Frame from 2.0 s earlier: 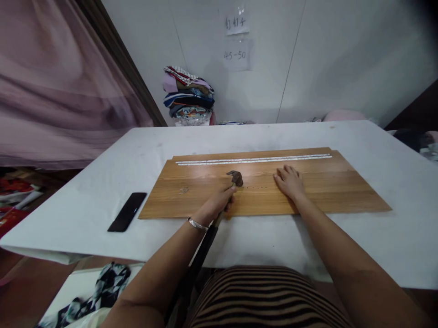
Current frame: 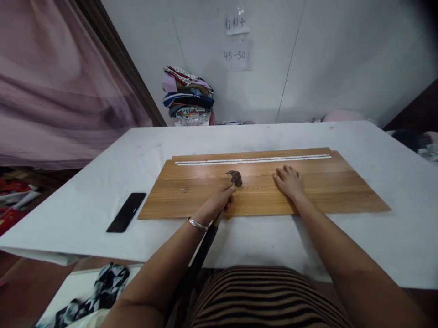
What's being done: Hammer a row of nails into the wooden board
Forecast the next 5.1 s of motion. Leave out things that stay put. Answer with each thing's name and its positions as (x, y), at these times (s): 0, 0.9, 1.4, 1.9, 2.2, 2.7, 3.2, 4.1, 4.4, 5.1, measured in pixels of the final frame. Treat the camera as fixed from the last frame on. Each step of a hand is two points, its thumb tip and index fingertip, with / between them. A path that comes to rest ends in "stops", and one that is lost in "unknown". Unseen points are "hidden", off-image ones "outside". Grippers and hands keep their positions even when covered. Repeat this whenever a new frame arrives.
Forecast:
claw hammer with yellow and black handle: (220, 214) (220, 214) (220, 214) (219, 214) (219, 214) (223, 197) (262, 202) (291, 209) stops
left hand: (238, 185)/(236, 192) (237, 186)/(236, 192) (237, 186)/(236, 192) (236, 186)/(236, 192) (237, 185)/(236, 192) (228, 162)/(234, 168) (253, 173)/(256, 175) (184, 187)/(188, 190) (183, 189)/(185, 192) (182, 188)/(184, 191)
right hand: (276, 175)/(275, 172) (276, 175)/(276, 173) (275, 175)/(276, 172) (276, 175)/(276, 172) (276, 175)/(275, 172) (271, 173)/(267, 171) (246, 189)/(252, 187) (279, 187)/(278, 190) (280, 187)/(280, 187) (282, 187)/(279, 185)

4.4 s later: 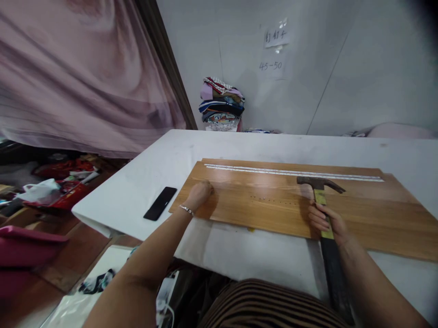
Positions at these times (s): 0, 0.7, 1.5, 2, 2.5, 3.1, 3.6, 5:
small metal nail: hidden hidden hidden hidden (232, 180) (266, 193) (266, 196) (268, 197)
left hand: (209, 190)/(210, 193) (209, 189)/(210, 192) (210, 190)/(212, 189) (210, 190)/(211, 188) (231, 183)/(231, 182) (264, 195)/(267, 188) (263, 196)/(264, 181) (265, 197)/(267, 182)
right hand: (314, 206)/(313, 206) (315, 206)/(311, 203) (315, 206)/(312, 203) (312, 204)/(310, 203) (313, 205)/(309, 203) (311, 205)/(309, 205) (311, 205)/(309, 205) (301, 211)/(295, 207)

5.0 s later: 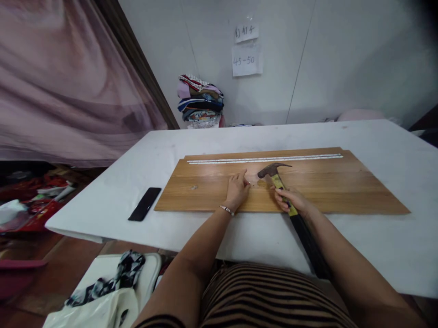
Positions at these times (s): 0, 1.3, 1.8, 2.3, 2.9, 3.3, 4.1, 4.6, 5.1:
claw hammer with yellow and black handle: (292, 210) (284, 216) (284, 217) (280, 216) stops
left hand: (246, 185)/(247, 170) (247, 184)/(247, 169) (247, 184)/(248, 169) (247, 185)/(247, 169) (248, 185)/(247, 169) (248, 185)/(248, 168) (250, 186)/(249, 169) (228, 180)/(232, 175) (230, 180)/(232, 180)
right hand: (274, 190)/(271, 189) (263, 200)/(272, 200) (263, 201)/(266, 199) (259, 201)/(264, 199) stops

